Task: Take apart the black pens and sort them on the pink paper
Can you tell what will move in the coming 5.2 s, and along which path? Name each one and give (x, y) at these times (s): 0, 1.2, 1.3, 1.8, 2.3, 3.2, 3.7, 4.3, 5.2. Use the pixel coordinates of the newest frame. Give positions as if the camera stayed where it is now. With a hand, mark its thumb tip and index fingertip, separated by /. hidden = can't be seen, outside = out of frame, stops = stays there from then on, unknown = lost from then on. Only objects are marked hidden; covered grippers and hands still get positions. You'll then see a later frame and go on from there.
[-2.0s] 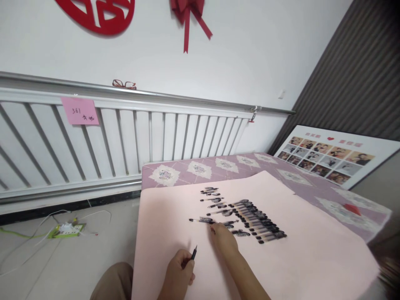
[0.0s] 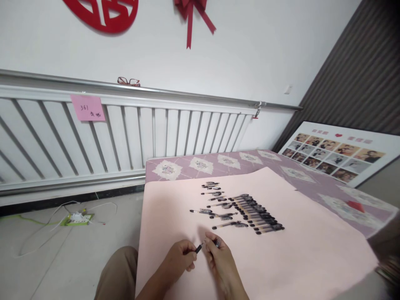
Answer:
black gel pen: (195, 252) (195, 253) (195, 254) (197, 261) (200, 262) (205, 266) (206, 267) (195, 254) (193, 257)
black and clear pen cap: (216, 243) (213, 245) (213, 245) (219, 259) (230, 264) (228, 275) (228, 275) (229, 278) (230, 282)
left hand: (195, 256)/(196, 255) (194, 256)/(195, 253) (194, 258)/(195, 254) (195, 264)/(200, 264) (198, 264)/(205, 266) (199, 265)/(207, 269) (203, 265)/(210, 269) (201, 252)/(200, 252) (198, 254)/(196, 254)
right hand: (206, 236)/(207, 234) (202, 242)/(203, 242) (202, 244)/(203, 244) (209, 256)/(211, 262) (216, 258)/(216, 263) (215, 264)/(218, 280) (213, 265)/(214, 274) (215, 266)/(214, 271) (215, 269)/(214, 277)

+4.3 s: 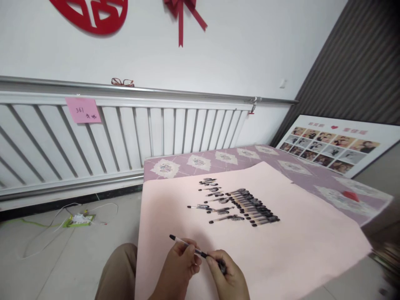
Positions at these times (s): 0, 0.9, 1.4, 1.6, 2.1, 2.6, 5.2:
black gel pen: (189, 246) (188, 248) (183, 244) (183, 243) (180, 242) (192, 251) (273, 229)
black and clear pen cap: (222, 267) (223, 270) (219, 264) (222, 268) (218, 267) (217, 267) (284, 228)
left hand: (195, 243)/(195, 244) (192, 245)/(191, 245) (184, 240)/(184, 238) (183, 239)/(184, 237) (182, 238)/(182, 237) (193, 245)/(190, 245) unknown
right hand: (208, 256)/(208, 261) (209, 259)/(209, 267) (213, 261)/(208, 255) (212, 261)/(206, 250) (210, 264)/(209, 259) (208, 264)/(206, 261) (289, 232)/(287, 227)

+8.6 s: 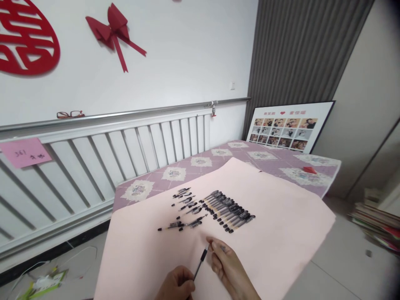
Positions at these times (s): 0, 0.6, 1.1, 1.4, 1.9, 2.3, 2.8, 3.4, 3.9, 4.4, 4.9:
black gel pen: (198, 268) (197, 275) (198, 274) (198, 275) (198, 275) (198, 277) (199, 276) (199, 277) (199, 278) (197, 277) (181, 267)
black and clear pen cap: hidden hidden hidden hidden hidden hidden hidden hidden hidden (219, 258) (210, 263)
left hand: (194, 284)/(192, 281) (192, 289)/(194, 285) (192, 289)/(191, 283) (193, 291)/(191, 284) (193, 290)/(191, 285) (192, 290)/(191, 285) (191, 291)/(191, 285) (192, 290)/(191, 285) (192, 291)/(191, 285) (189, 287)/(190, 281) (179, 265)/(176, 264)
right hand: (213, 240)/(208, 239) (206, 246)/(206, 252) (207, 244)/(204, 247) (206, 246)/(210, 256) (207, 247)/(212, 258) (207, 249)/(210, 257) (207, 250)/(212, 259) (208, 250)/(216, 261) (208, 252)/(215, 263) (208, 255)/(215, 265) (200, 265)/(202, 269)

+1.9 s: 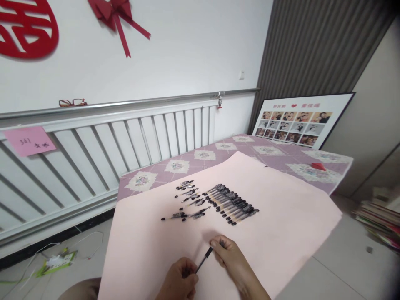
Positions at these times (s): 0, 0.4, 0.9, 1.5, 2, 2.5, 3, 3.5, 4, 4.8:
black gel pen: (201, 263) (201, 265) (201, 264) (202, 265) (201, 266) (200, 265) (185, 255) (179, 255) (174, 253) (179, 255)
black and clear pen cap: hidden hidden hidden hidden hidden (222, 249) (212, 253) (211, 247) (203, 254) (195, 256)
left hand: (196, 277)/(194, 272) (195, 277)/(194, 272) (194, 278)/(194, 273) (195, 277)/(194, 272) (195, 277)/(194, 272) (192, 273)/(193, 269) (183, 254)/(179, 252) (182, 252)/(180, 252) (177, 250)/(175, 249) (181, 253)/(179, 251)
right hand: (211, 238)/(215, 249) (211, 240)/(213, 247) (211, 241)/(215, 250) (212, 241)/(219, 252) (212, 243)/(219, 253) (211, 246)/(218, 255) (204, 254)/(206, 258) (202, 246)/(199, 245) (201, 255)/(195, 247) (197, 260)/(190, 249)

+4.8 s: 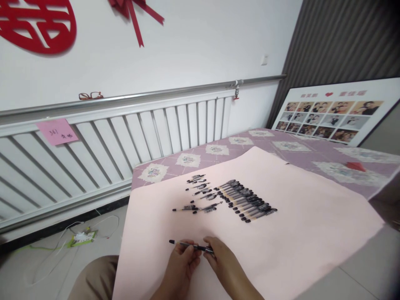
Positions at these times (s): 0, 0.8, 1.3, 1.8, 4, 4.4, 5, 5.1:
black gel pen: (191, 246) (190, 247) (199, 252) (220, 238) (258, 218) (262, 216) stops
left hand: (193, 244)/(191, 243) (196, 248)/(194, 245) (201, 253)/(199, 246) (197, 248)/(199, 249) unknown
right hand: (209, 253)/(202, 242) (204, 255)/(199, 250) (214, 249)/(212, 251) (233, 240)/(227, 236) (265, 218)/(272, 207) (237, 217)/(235, 209) (214, 220)/(208, 210) (213, 220)/(209, 211)

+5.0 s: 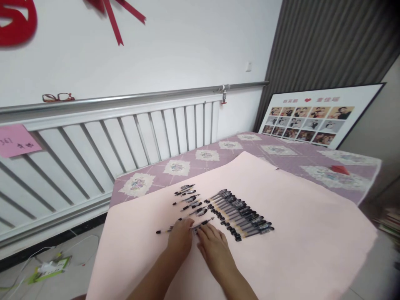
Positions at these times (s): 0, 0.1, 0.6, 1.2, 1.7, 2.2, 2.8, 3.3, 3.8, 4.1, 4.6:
black gel pen: (198, 226) (198, 225) (202, 223) (202, 223) (204, 223) (202, 234) (193, 283) outside outside outside outside
black and clear pen cap: hidden hidden hidden hidden hidden hidden (223, 271) outside outside outside outside
left hand: (188, 229)/(194, 224) (190, 228)/(195, 224) (200, 225)/(200, 224) (201, 226)/(201, 224) (201, 224)/(201, 225) (200, 235)/(201, 236) (190, 286)/(194, 282) outside outside outside outside
right hand: (203, 242)/(196, 230) (202, 243)/(197, 231) (210, 237)/(207, 236) (219, 225)/(214, 216) (217, 224)/(211, 219) (213, 233)/(210, 233) (210, 273)/(205, 270) outside/(204, 298) outside outside (201, 299)/outside

